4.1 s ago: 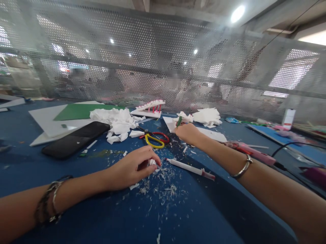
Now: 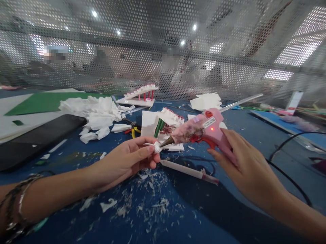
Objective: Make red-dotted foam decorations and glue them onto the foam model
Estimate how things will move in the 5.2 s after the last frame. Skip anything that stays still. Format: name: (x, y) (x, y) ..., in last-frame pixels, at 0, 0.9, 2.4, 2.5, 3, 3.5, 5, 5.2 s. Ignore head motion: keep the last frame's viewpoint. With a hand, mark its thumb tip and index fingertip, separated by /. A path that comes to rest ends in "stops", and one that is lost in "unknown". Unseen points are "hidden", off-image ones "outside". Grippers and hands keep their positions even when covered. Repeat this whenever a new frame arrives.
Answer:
pink hot glue gun: (204, 130) (205, 129) hidden (255, 141) stops
small red-dotted white foam decoration: (157, 147) (157, 146) (159, 156) (161, 164) (161, 187) (162, 194) (181, 132) (182, 130)
left hand: (159, 148)/(159, 148) (160, 148)/(158, 145) (159, 160)/(162, 156) (160, 167)/(164, 163) (159, 193)/(165, 188) (160, 198)/(168, 202) (141, 140)/(142, 144) (141, 143)/(144, 147)

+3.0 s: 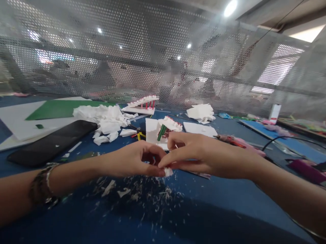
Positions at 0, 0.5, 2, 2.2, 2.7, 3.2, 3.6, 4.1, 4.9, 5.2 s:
small red-dotted white foam decoration: (168, 171) (169, 175) (180, 137) (180, 135) hidden hidden hidden hidden hidden hidden
left hand: (167, 176)/(170, 175) (168, 178)/(173, 180) (147, 142)/(147, 146) (147, 145)/(149, 148) (145, 151)/(152, 150) (149, 147)/(158, 144) (150, 147)/(160, 145) (150, 148)/(160, 146) (145, 143)/(156, 144) (143, 141)/(154, 142)
right hand: (173, 168)/(160, 172) (173, 178)/(159, 175) (176, 139)/(176, 140) (176, 137)/(178, 140) (177, 134)/(179, 135) (176, 135)/(175, 137) (176, 136)/(177, 138) (174, 135)/(175, 137) (173, 134)/(173, 137) (175, 137)/(171, 137)

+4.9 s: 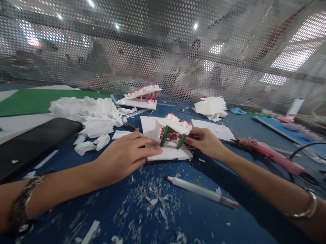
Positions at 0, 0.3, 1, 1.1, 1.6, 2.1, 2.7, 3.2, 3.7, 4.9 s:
left hand: (145, 153)/(161, 153) (143, 150)/(158, 150) (141, 149)/(155, 148) stops
right hand: (182, 139)/(181, 142) (184, 142)/(179, 141) (186, 144)/(179, 145) (185, 145)/(181, 146) (187, 145)/(184, 148) (189, 142)/(179, 143) (186, 144)/(182, 146) (187, 144)/(179, 145) (186, 145)/(180, 145) (183, 143)/(179, 142)

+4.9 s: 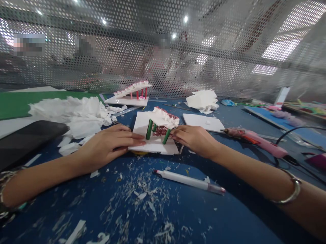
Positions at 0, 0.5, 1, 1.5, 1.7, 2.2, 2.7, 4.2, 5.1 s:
white foam model with green pillars: (156, 131) (157, 130) (157, 131) (157, 130) (156, 131) (157, 130) (156, 131) (176, 101) (167, 113)
left hand: (129, 144)/(144, 143) (130, 145)/(145, 144) (130, 145)/(143, 145) (129, 145)/(144, 144) (129, 145)/(144, 145) (129, 145)/(144, 144) (129, 145)/(144, 144) (133, 129)/(152, 121) (142, 153)/(152, 146)
right hand: (174, 137)/(170, 136) (171, 137)/(168, 135) (171, 136)/(171, 138) (177, 138)/(175, 140) (176, 140)/(176, 143) (176, 140)/(174, 143) (177, 141)/(176, 145) (199, 127)/(208, 146) (182, 118)/(180, 119)

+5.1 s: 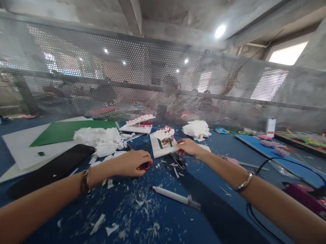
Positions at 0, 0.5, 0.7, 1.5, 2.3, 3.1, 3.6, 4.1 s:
white foam model with green pillars: (164, 142) (164, 143) (164, 144) (157, 147) (157, 128) (155, 122) (156, 121) (154, 123)
scissors with red and yellow handles: (142, 165) (129, 166) (128, 167) (127, 163) stops
left hand: (143, 172)/(151, 167) (140, 173)/(141, 173) (139, 173)/(141, 173) (147, 151)/(145, 141) (148, 140)/(151, 139) (145, 136)/(147, 134) stops
right hand: (175, 146)/(174, 147) (178, 148)/(174, 146) (177, 150)/(174, 148) (175, 146)/(170, 145) (172, 145)/(177, 151) (175, 140)/(179, 145) (175, 141)/(181, 151) (184, 135)/(189, 146)

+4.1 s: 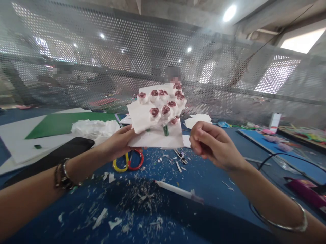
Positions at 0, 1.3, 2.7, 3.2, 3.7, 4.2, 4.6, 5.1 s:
white foam model with green pillars: (157, 116) (159, 112) (157, 112) (159, 120) (164, 128) (157, 112) (154, 126) (153, 127)
left hand: (146, 129)/(149, 129) (149, 130)/(154, 128) (146, 133)/(154, 132) (150, 137)/(149, 143) (152, 139)/(152, 142) (150, 134)/(153, 127) (156, 143)/(158, 141) (157, 144)/(159, 147)
right hand: (192, 131)/(197, 142) (183, 135)/(193, 150) (187, 140)/(193, 150) (192, 149)/(197, 162) (193, 162)/(194, 175) (177, 137)/(181, 152) (183, 129)/(184, 143) (185, 130)/(188, 142)

